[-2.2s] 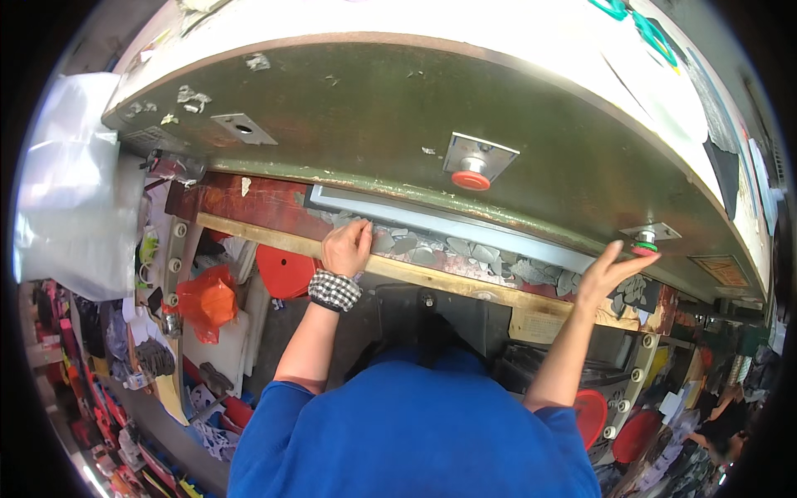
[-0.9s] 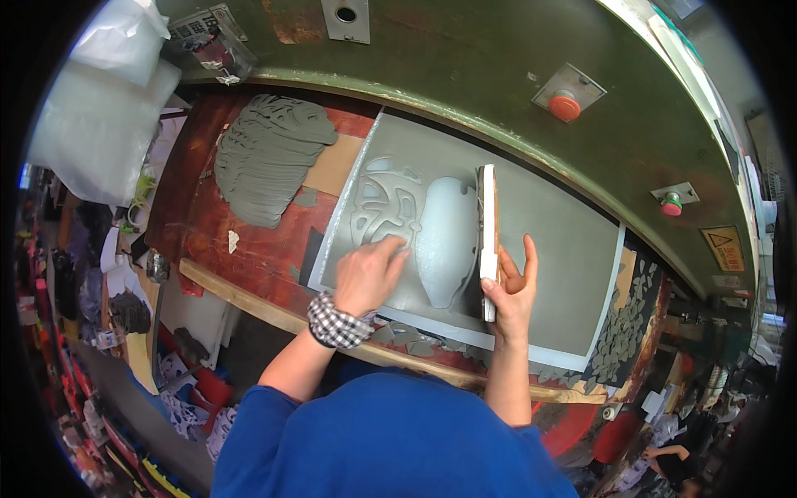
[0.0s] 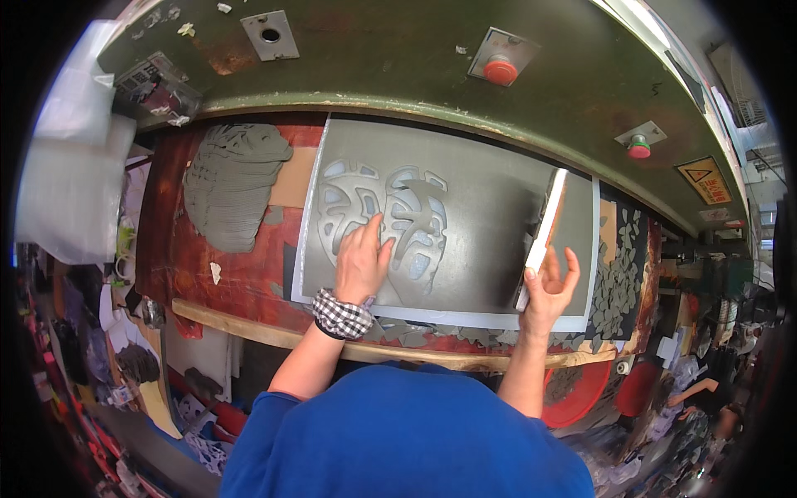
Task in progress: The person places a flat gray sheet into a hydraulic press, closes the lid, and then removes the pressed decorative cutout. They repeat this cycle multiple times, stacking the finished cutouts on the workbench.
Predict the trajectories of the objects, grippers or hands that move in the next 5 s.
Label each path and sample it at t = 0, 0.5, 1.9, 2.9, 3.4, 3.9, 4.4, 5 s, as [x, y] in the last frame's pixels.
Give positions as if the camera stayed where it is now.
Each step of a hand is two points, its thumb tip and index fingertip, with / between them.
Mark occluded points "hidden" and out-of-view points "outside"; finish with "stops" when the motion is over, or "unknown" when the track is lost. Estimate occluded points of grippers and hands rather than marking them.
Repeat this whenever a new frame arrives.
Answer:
yellow shoe-shaped cutting die: [543, 237] [483, 195] [479, 167] [518, 240] [619, 350] [620, 357] [539, 232] [539, 181]
red sliding press table with wooden edge: [411, 345] [411, 345] [456, 249] [453, 355] [453, 355] [453, 355] [453, 355] [452, 278]
gray perforated cutout: hidden hidden hidden [494, 248] [464, 244] [468, 238] stops
left hand: [389, 246]/[381, 218] [387, 205]/[388, 188] [402, 231]/[394, 235] [482, 233]/[470, 241] [436, 223]/[417, 232] [581, 289]/[597, 260] [425, 285]/[435, 274] [395, 258]/[406, 250]
right hand: [527, 273]/[566, 249] [460, 245]/[506, 197] [518, 251]/[518, 243] [528, 273]/[540, 238] [625, 375]/[618, 343] [620, 388]/[618, 354] [515, 277]/[543, 249] [526, 211]/[570, 182]

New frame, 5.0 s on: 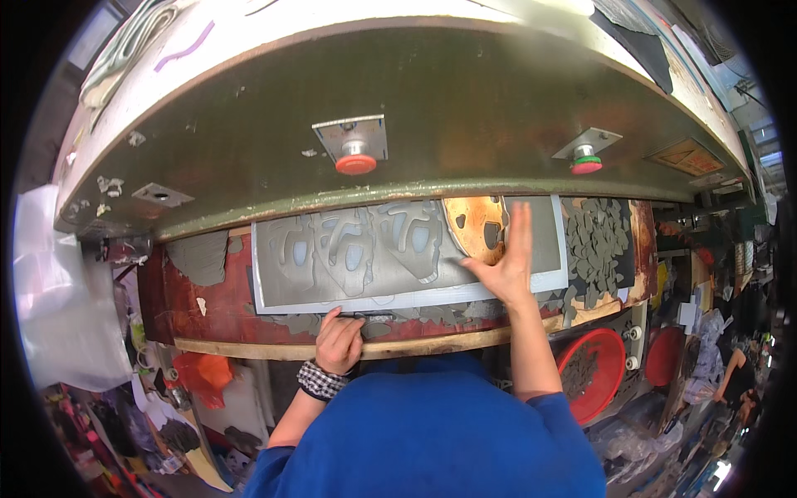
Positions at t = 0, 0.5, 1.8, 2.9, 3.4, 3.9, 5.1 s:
yellow shoe-shaped cutting die: [477, 224] [484, 198] [464, 309] [596, 378] [521, 301] [529, 234] [529, 234]
red sliding press table with wooden edge: [411, 336] [406, 284] [409, 390] [409, 390] [409, 390] [406, 358] [415, 293]
bunch of gray cutouts: [289, 251] [289, 251] [289, 251] [368, 312] [376, 283] stops
left hand: [354, 329]/[361, 321] [335, 273]/[339, 263] [389, 338]/[388, 332] [330, 308]/[348, 315] [331, 318]/[324, 300] [306, 304]/[301, 287] [345, 297]/[341, 298]
right hand: [474, 252]/[517, 208] [570, 152]/[627, 154] [446, 341]/[476, 302] [615, 379]/[601, 345] [495, 314]/[520, 283] [579, 275]/[608, 271] [466, 294]/[470, 284]

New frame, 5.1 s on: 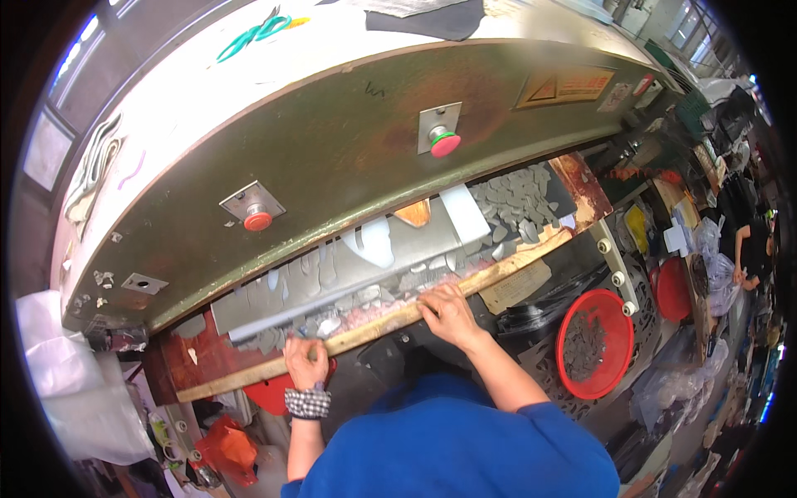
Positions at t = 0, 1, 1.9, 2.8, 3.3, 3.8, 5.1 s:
yellow shoe-shaped cutting die: [412, 212] [497, 286] [581, 305] [573, 322] stops
large flat gray sheet: [342, 264] [342, 264] [342, 264] [347, 315] [382, 323] [377, 317] [373, 325]
red sliding press table with wooden edge: [374, 321] [394, 418] stops
bunch of gray cutouts: [336, 322] [336, 322] [336, 322] [344, 346] [282, 267] [390, 356] [182, 303]
left hand: [319, 345]/[316, 346] [416, 398]/[413, 390] [454, 289]/[446, 291] [355, 393]/[368, 379] [204, 271]/[232, 259] [413, 403]/[423, 389] [123, 332]/[131, 317]
right hand: [421, 307]/[422, 298] [506, 298]/[512, 266] [556, 317]/[573, 296] [420, 375]/[408, 374] [467, 391]/[452, 390] [449, 395]/[430, 386] [400, 408]/[385, 401]

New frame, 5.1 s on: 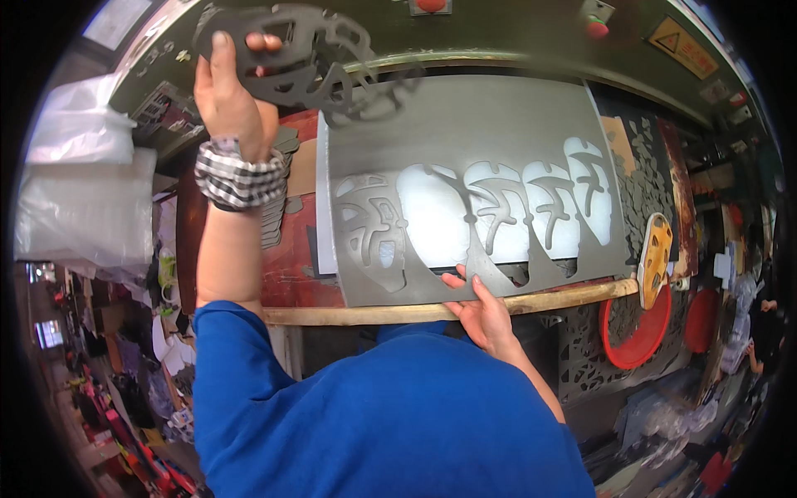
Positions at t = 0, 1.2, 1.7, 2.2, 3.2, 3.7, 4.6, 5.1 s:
yellow shoe-shaped cutting die: [655, 259] [655, 259] [655, 259] [658, 225] [630, 157] [652, 159] [411, 93] [385, 108]
large flat gray sheet: [473, 181] [455, 158] [459, 166] [467, 160] [464, 127] [464, 135] [464, 120] [472, 134]
bunch of gray cutouts: [299, 60] [179, 162] [162, 243] [238, 263] [239, 182] stops
left hand: [219, 46]/[239, 36] [125, 175]/[137, 160] [129, 244]/[128, 234] [283, 270]/[273, 245] [301, 147]/[294, 153] [305, 145]/[295, 145] [352, 133]/[341, 124] [354, 135]/[351, 126]
right hand: [476, 276]/[456, 267] [457, 291]/[443, 312] [560, 270]/[536, 269] [643, 238]/[646, 238] [611, 185]/[638, 164] [666, 177]/[656, 160] [418, 118]/[422, 90] [384, 139]/[381, 111]

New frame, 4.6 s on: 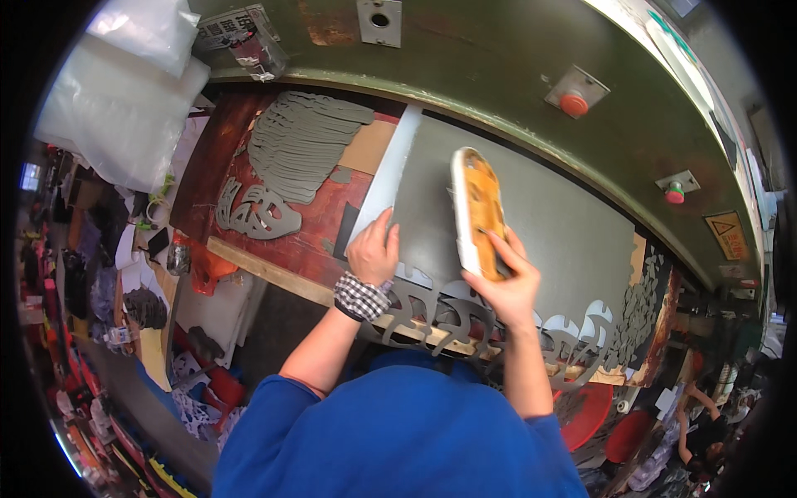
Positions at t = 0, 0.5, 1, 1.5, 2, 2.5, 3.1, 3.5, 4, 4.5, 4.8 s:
yellow shoe-shaped cutting die: [479, 214] [444, 198] [426, 225] [426, 225] [426, 225] [422, 294] [522, 349] [475, 319] [505, 270] stops
large flat gray sheet: [511, 249] [508, 263] [508, 263] [498, 298] [480, 359] [480, 359] [480, 359] [480, 359] [480, 359] [516, 301] [508, 296]
red sliding press table with wooden edge: [417, 330] [417, 330] [432, 306] [389, 411] [389, 411] [389, 411] [389, 411] [389, 411] [438, 354] [464, 315] [459, 315]
gray perforated cutout: hidden hidden hidden hidden hidden hidden [407, 291] [391, 281] stops
left hand: [395, 227]/[389, 209] [396, 232]/[398, 219] [365, 254]/[359, 246] [372, 259]/[365, 264] [347, 297]/[346, 303] [361, 335]/[361, 326] [377, 307]/[367, 306] [369, 310]/[375, 295] [355, 253]/[352, 242] [379, 235]/[373, 242] [369, 246]/[364, 258]
right hand: [467, 276]/[491, 236] [423, 258]/[437, 230] [666, 323]/[684, 340] [616, 343]/[631, 350] [602, 357]/[616, 354] [393, 368]/[443, 327] [491, 408]/[537, 367] [442, 365]/[493, 342] [657, 336]/[675, 347] [635, 323]/[661, 339] [614, 347]/[609, 346]

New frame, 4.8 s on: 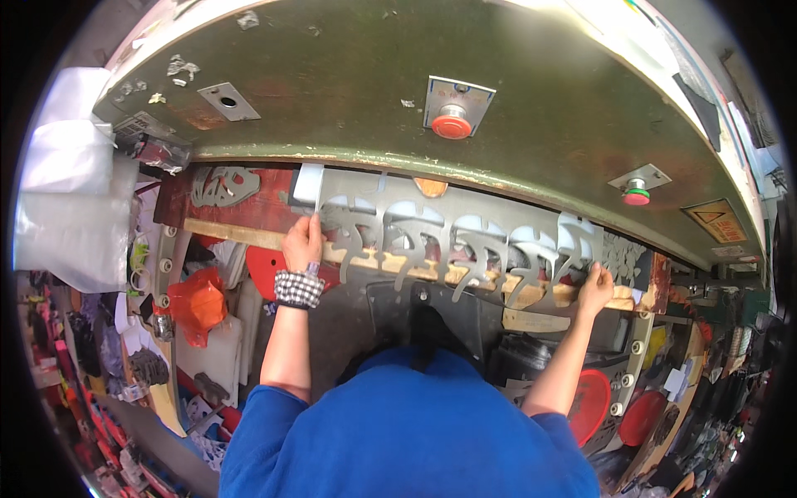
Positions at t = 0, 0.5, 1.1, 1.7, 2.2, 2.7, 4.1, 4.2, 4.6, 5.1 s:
yellow shoe-shaped cutting die: [431, 187] [415, 225] [438, 289] [519, 318] [479, 237] hidden [492, 289] [494, 300] [525, 311] [586, 408]
large flat gray sheet: [455, 230] [453, 273] [453, 273] [453, 273] [453, 273] [440, 230] [450, 272] stops
red sliding press table with wooden edge: [417, 268] [399, 386] [399, 386] [399, 386] [401, 348] [423, 282] [408, 384] stops
gray perforated cutout: hidden hidden [434, 276] [405, 260] stops
gray perforated cutout: hidden hidden hidden hidden hidden hidden hidden hidden [476, 307] [449, 293]
left hand: [315, 219]/[315, 234] [301, 263]/[292, 251] [408, 265]/[411, 270] [363, 269]/[356, 249] [280, 275]/[273, 261] [309, 214]/[306, 218] [389, 286]/[391, 272] [441, 288]/[439, 278] [456, 280]/[446, 286] [408, 293]/[415, 269]
right hand: [597, 265]/[593, 268] [397, 271]/[429, 228] [443, 336]/[485, 278] [488, 365]/[542, 332] [457, 289]/[505, 243] [611, 184]/[660, 204] [473, 332]/[519, 282] [484, 343]/[528, 290] [527, 351]/[542, 303] [590, 432]/[589, 395]

